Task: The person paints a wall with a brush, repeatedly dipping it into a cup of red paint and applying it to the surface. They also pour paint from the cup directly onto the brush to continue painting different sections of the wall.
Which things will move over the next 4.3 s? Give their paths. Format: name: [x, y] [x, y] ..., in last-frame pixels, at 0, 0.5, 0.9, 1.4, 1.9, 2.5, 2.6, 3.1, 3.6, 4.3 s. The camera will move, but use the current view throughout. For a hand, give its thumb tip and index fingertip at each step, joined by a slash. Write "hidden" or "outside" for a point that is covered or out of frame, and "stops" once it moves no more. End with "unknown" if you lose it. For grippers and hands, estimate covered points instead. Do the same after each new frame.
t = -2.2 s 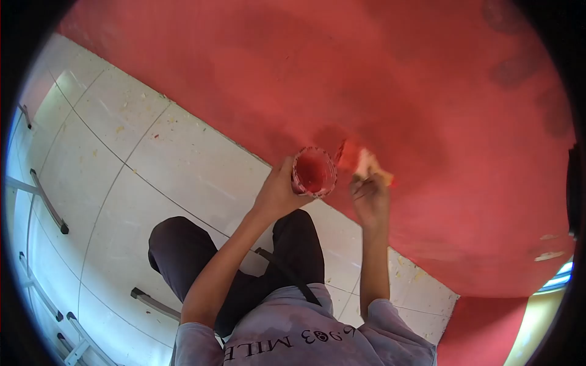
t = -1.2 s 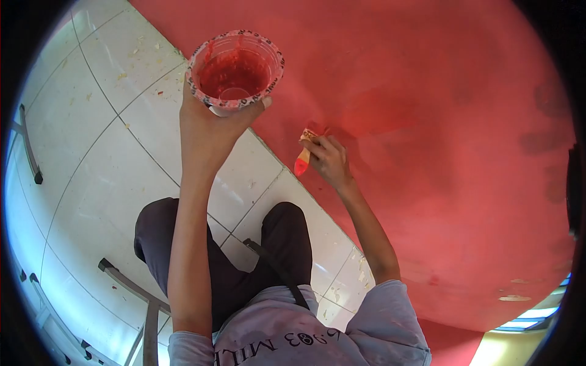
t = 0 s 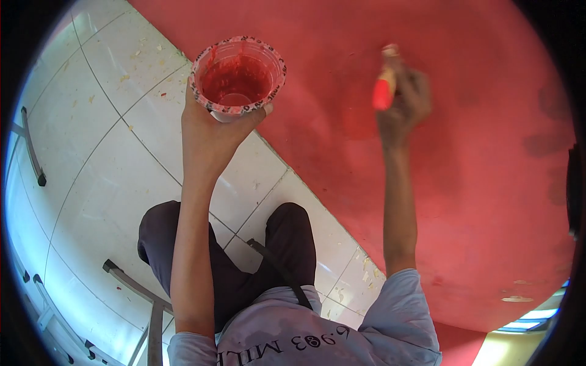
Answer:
plastic cup of red paint: [238, 77] [224, 71] [228, 71] [242, 74] [252, 78] [267, 83] [269, 83] [277, 88] [282, 91] [287, 91]
wooden paintbrush with red tip: [387, 75] [381, 67] [335, 98] [320, 128] [326, 144] [399, 157] [463, 170] [440, 178] [422, 184] [405, 185]
left hand: [265, 105]/[230, 66] [255, 95]/[215, 60] [261, 94]/[226, 60] [268, 101]/[241, 69] [275, 105]/[251, 71] [288, 112]/[256, 69] [290, 113]/[259, 71] [297, 117]/[269, 77] [299, 118]/[274, 79] [305, 119]/[279, 79]
right hand: [373, 71]/[374, 57] [377, 64]/[379, 46] [341, 98]/[337, 92] [327, 126]/[321, 116] [332, 141]/[327, 135] [396, 154]/[398, 153] [458, 156]/[459, 154] [437, 166]/[439, 163] [416, 177]/[418, 174] [404, 181]/[408, 180]

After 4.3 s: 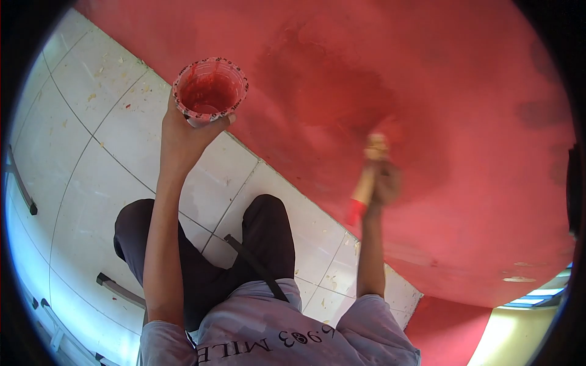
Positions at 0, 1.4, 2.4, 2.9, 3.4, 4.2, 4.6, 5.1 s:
plastic cup of red paint: [210, 90] [200, 85] [121, 84] [107, 92] [102, 105] [114, 104] [134, 105] [150, 97]
wooden paintbrush with red tip: [371, 169] [390, 138] [316, 69] [274, 50] [247, 104] [431, 103] [363, 126] [338, 144]
left hand: [232, 114]/[203, 78] [223, 110]/[190, 72] [145, 100]/[116, 76] [128, 108]/[95, 84] [123, 123]/[88, 95] [140, 125]/[101, 90] [160, 132]/[123, 91] [174, 123]/[150, 85]
right hand: [370, 164]/[374, 163] [385, 114]/[388, 107] [299, 67]/[306, 71] [276, 44]/[269, 38] [253, 102]/[245, 93] [430, 89]/[430, 84] [365, 120]/[362, 112] [338, 140]/[338, 137]

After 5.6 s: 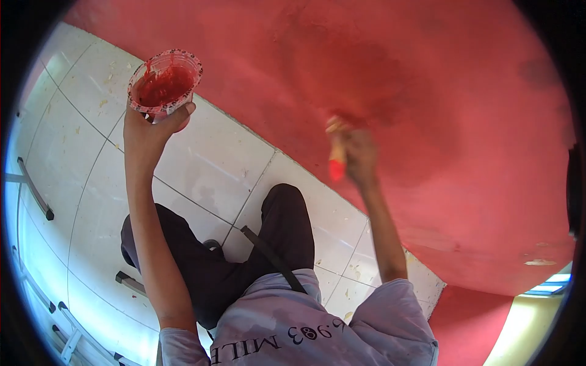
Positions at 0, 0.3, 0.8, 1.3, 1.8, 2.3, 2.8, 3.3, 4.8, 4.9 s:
plastic cup of red paint: [166, 84] [169, 87] [171, 87] [159, 83] [82, 142] [117, 108] [252, 116] [324, 252] [300, 214] [304, 220]
wooden paintbrush with red tip: [337, 146] [388, 143] [393, 153] [403, 158] [343, 234] [349, 230] [349, 222] [358, 243] [358, 206] [353, 208]
left hand: [190, 103]/[165, 75] [194, 103]/[167, 74] [194, 103]/[169, 76] [181, 94]/[159, 72] [104, 117]/[66, 103] [133, 97]/[108, 76] [256, 156]/[240, 97] [313, 286]/[323, 223] [309, 236]/[296, 198] [314, 241]/[300, 202]
right hand: [338, 142]/[338, 139] [388, 138]/[388, 131] [390, 152]/[394, 144] [398, 157]/[399, 158] [339, 234]/[340, 230] [345, 230]/[352, 224] [357, 231]/[352, 224] [343, 218]/[327, 205] [359, 230]/[361, 216] [363, 234]/[364, 220]

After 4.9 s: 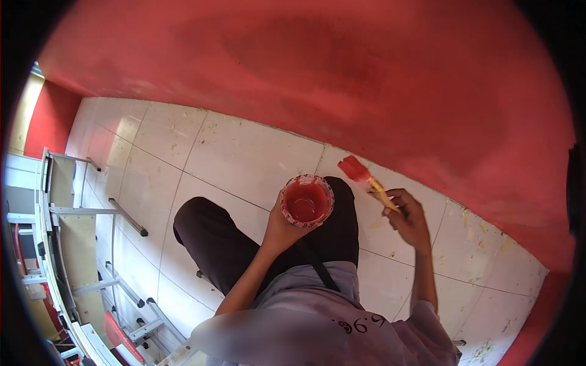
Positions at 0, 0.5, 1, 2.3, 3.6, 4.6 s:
plastic cup of red paint: [307, 201] [300, 198] [290, 195] [289, 201] [303, 134] [289, 197]
wooden paintbrush with red tip: [369, 182] [349, 179] [324, 181] [282, 206] [347, 124] [345, 178]
left hand: [322, 223]/[299, 184] [310, 215]/[287, 186] [302, 210]/[278, 183] [301, 220]/[274, 187] [301, 156]/[306, 120] [291, 219]/[290, 185]
right hand: [388, 211]/[387, 194] [384, 208]/[385, 192] [359, 182]/[361, 168] [278, 217]/[277, 201] [354, 122]/[347, 117] [348, 177]/[344, 170]

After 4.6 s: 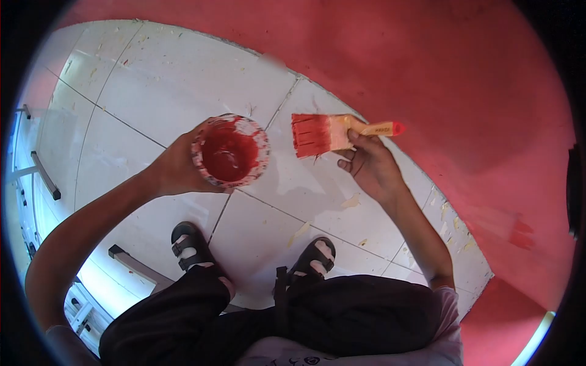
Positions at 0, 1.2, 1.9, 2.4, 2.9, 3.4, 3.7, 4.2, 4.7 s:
plastic cup of red paint: [231, 151] [210, 165] [203, 160] [200, 161] [207, 167] [216, 173] [217, 182] [219, 197] [219, 191]
wooden paintbrush with red tip: [343, 132] [307, 106] [306, 67] [291, 86] [307, 77] [358, 80] [314, 111] [323, 111] [318, 96]
left hand: [231, 196]/[235, 127] [211, 196]/[214, 148] [205, 188]/[206, 143] [201, 189]/[204, 145] [209, 195]/[212, 153] [219, 206]/[222, 157] unknown
right hand: [352, 130]/[341, 116] [315, 105]/[296, 97] [306, 67]/[293, 54] [290, 77]/[276, 67] [312, 72]/[300, 61] [343, 65]/[335, 49] [325, 108]/[312, 98] [328, 111]/[315, 103] [320, 89]/[306, 79]

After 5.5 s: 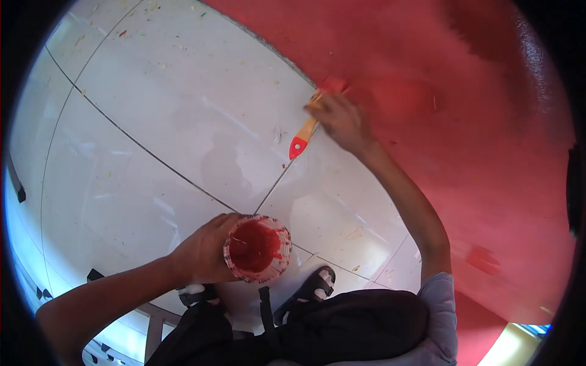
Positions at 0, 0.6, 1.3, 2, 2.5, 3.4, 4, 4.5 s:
plastic cup of red paint: [257, 248] [252, 258] [240, 246] [156, 147] [166, 153] [227, 154] [330, 223] [324, 239]
wooden paintbrush with red tip: [312, 117] [323, 53] [292, 110] [296, 99] [307, 104] [367, 107] [425, 277] [354, 270]
left hand: [253, 280]/[258, 225] [234, 275]/[255, 219] [237, 276]/[233, 213] [177, 159]/[144, 126] [183, 171]/[153, 138] [244, 183]/[217, 127] [339, 249]/[319, 191] [341, 262]/[326, 207]
right hand: [326, 115]/[306, 104] [334, 45]/[314, 31] [318, 103]/[302, 95] [317, 97]/[304, 91] [313, 100]/[293, 89] [365, 127]/[378, 90] [400, 283]/[422, 281] [352, 275]/[356, 268]

